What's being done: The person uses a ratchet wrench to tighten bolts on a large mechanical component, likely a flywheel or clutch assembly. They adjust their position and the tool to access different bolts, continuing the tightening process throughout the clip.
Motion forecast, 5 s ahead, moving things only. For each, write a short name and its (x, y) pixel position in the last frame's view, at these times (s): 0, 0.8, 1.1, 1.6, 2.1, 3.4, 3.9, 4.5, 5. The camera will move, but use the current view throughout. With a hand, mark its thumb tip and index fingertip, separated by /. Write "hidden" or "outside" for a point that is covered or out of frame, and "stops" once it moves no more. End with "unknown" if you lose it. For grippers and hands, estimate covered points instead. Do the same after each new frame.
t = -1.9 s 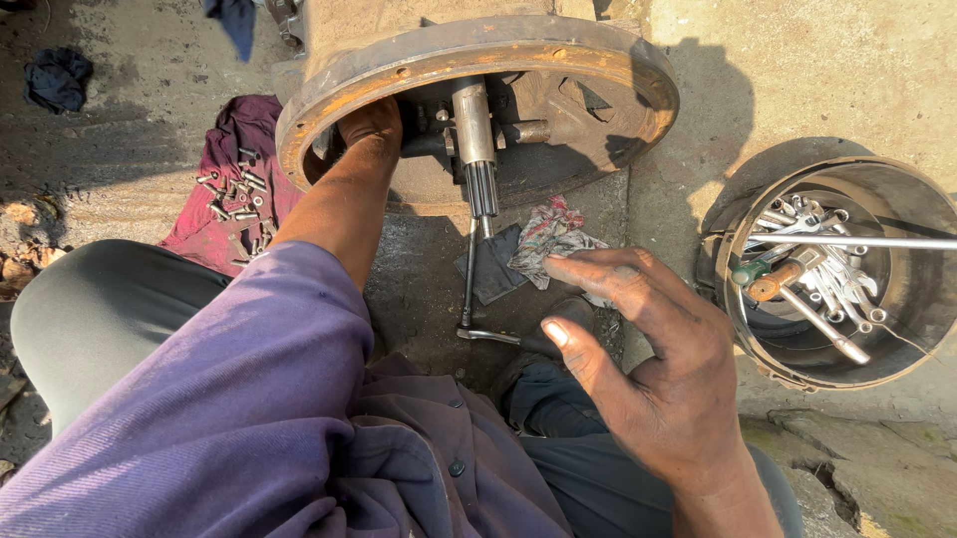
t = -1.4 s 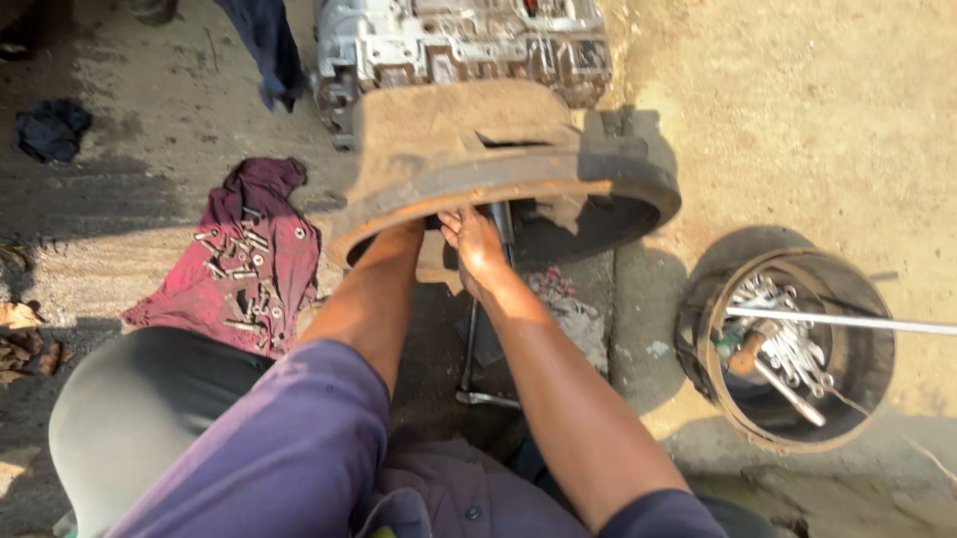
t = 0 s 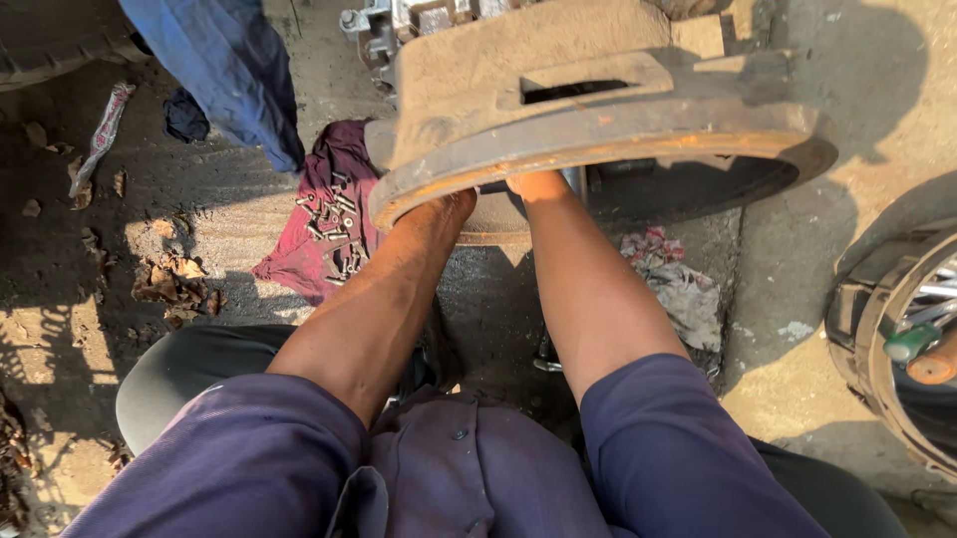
right hand: (524, 49)/(493, 32) (475, 78)/(468, 77) (492, 68)/(482, 76) (507, 70)/(494, 79) (466, 69)/(443, 67) (451, 93)/(457, 84) (440, 112)/(457, 99) (460, 138)/(458, 118) (458, 142)/(456, 111)

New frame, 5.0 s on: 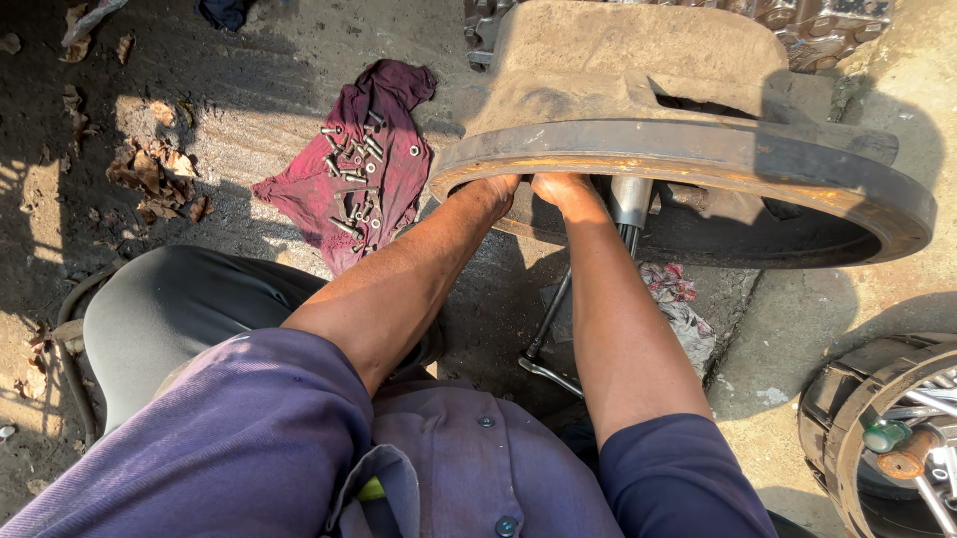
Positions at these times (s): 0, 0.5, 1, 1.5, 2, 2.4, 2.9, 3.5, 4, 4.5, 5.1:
ratchet wrench with extension bar: (529, 357) (529, 357) (529, 357) (529, 357) (529, 357) (529, 357) (529, 357) (529, 357) (529, 357) (515, 363) (496, 350)
right hand: (519, 127)/(525, 94) (526, 133)/(529, 122) (519, 130)/(534, 109) (533, 145)/(530, 121) (518, 118)/(524, 107) (526, 117)/(535, 103) (529, 111)/(537, 101) (513, 119)/(516, 119) (429, 368)/(442, 336) (448, 517)/(460, 489) outside

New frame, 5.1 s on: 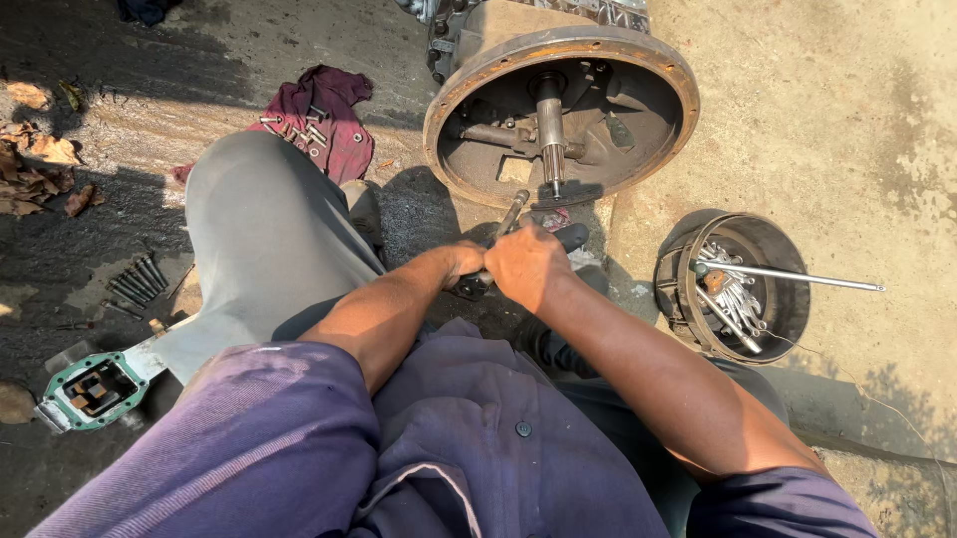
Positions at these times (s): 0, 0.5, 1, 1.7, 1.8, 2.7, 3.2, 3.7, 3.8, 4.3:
ratchet wrench with extension bar: (484, 272) (452, 275) (455, 276) (455, 253) (449, 241) (433, 257) (459, 229) (451, 236) (446, 230) (441, 220)
left hand: (508, 265)/(505, 272) (463, 185)/(451, 199) (467, 173)/(454, 176) (471, 155)/(477, 181) (471, 157)/(476, 183) (477, 154)/(476, 167) (478, 161)/(469, 170) (482, 157)/(474, 167) (486, 156)/(475, 166) (480, 146)/(476, 161)
right hand: (505, 269)/(513, 271) (498, 219)/(497, 220) (524, 204)/(520, 202) (461, 164)/(467, 138) (465, 165)/(477, 144) (520, 175)/(521, 175) (484, 183)/(495, 176) (491, 173)/(495, 169) (487, 165)/(493, 162) (482, 171)/(488, 175)

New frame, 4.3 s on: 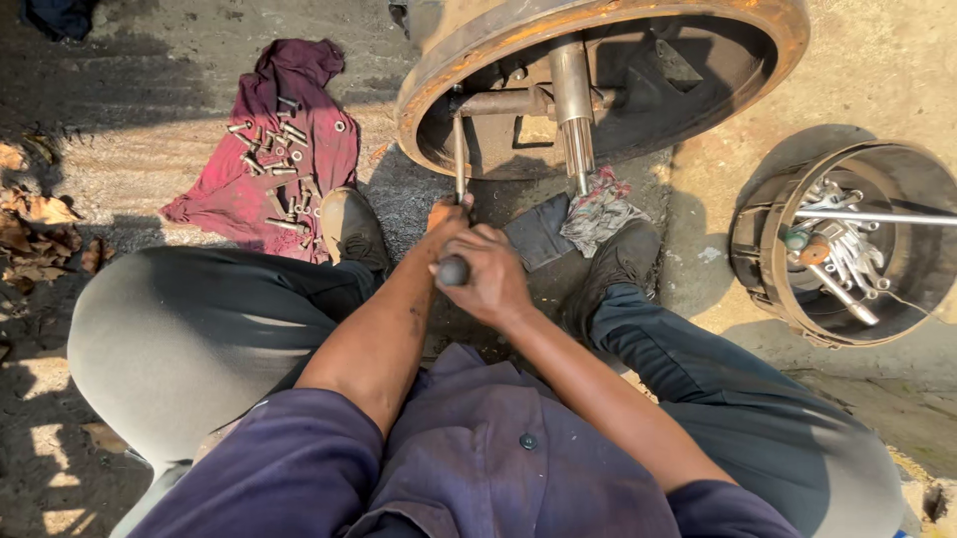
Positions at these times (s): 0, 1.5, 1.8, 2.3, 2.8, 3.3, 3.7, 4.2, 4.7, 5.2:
ratchet wrench with extension bar: (462, 214) (474, 252) (464, 216) (472, 232) (471, 251) (470, 250) (476, 251) (467, 248) (464, 225) (469, 248)
right hand: (471, 257)/(482, 255) (566, 231)/(549, 239) (480, 265)/(486, 254) (504, 238)/(511, 236) (525, 228)/(531, 224) (565, 228)/(549, 233) (545, 233)/(543, 236) (502, 244)/(507, 239) (494, 245)/(497, 246) (515, 231)/(516, 229)

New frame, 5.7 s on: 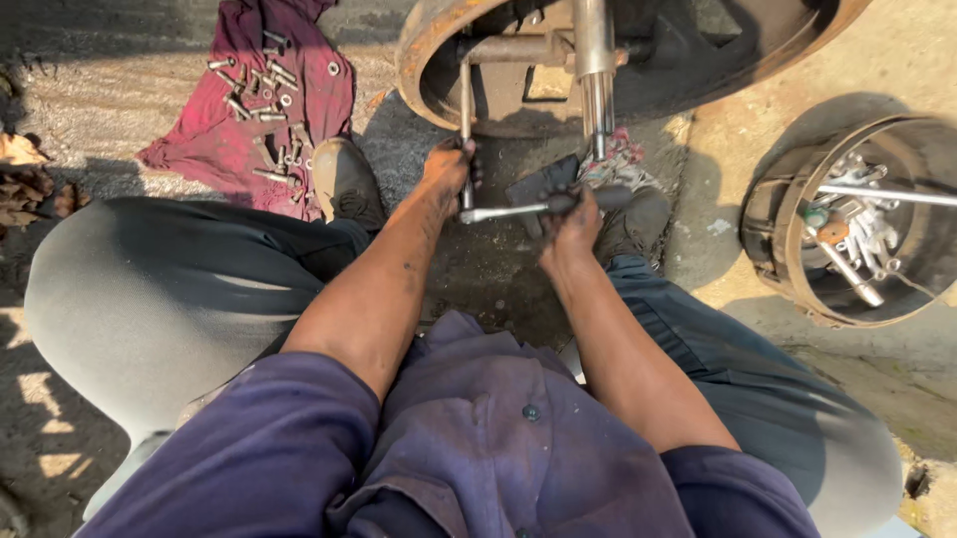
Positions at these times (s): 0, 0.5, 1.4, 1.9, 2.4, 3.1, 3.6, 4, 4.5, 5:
ratchet wrench with extension bar: (470, 212) (476, 211) (485, 209) (478, 208) (487, 202) (476, 207) (477, 207) (468, 181) (476, 205) (473, 207)
left hand: (478, 138)/(479, 147) (480, 132)/(482, 145) (492, 167)/(493, 176) (484, 146)/(486, 158) (492, 137)/(489, 153) (483, 143)/(483, 154) (491, 147)/(483, 155) (483, 139)/(480, 160) (478, 121)/(485, 144) (479, 124)/(488, 149)
right hand: (574, 188)/(562, 188) (584, 191)/(566, 193) (562, 183)/(556, 189) (592, 189)/(577, 193) (586, 178)/(579, 176) (591, 189)/(577, 196) (573, 186)/(571, 182) (486, 214)/(494, 210) (547, 188)/(551, 179) (595, 183)/(588, 190)

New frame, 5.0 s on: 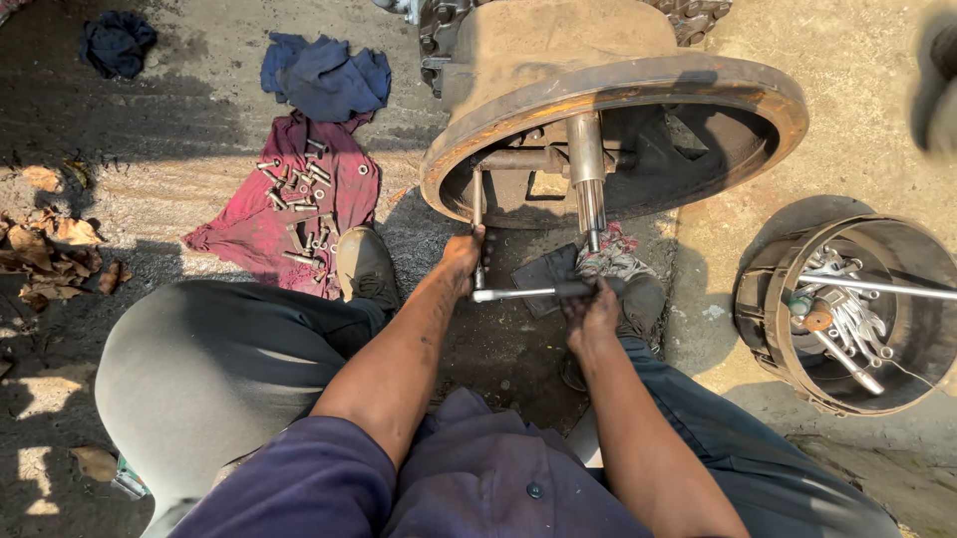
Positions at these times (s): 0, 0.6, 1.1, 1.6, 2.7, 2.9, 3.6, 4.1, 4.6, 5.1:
ratchet wrench with extension bar: (481, 291) (480, 293) (488, 293) (488, 292) (476, 292) (483, 270) (478, 261) (479, 290) (474, 292) (486, 293)
left hand: (488, 219)/(496, 240) (486, 217)/(492, 238) (489, 224)/(489, 236) (491, 222)/(483, 226) (482, 240)/(489, 251) (493, 238)/(493, 252) (488, 235)/(489, 249) stops
right hand: (594, 273)/(587, 279) (589, 270)/(579, 274) (599, 272)/(590, 278) (566, 273)/(570, 267) (601, 276)/(589, 276) (502, 306)/(512, 287) (482, 305)/(494, 292) (536, 285)/(538, 279) (620, 275)/(603, 275) (612, 275)/(599, 274)

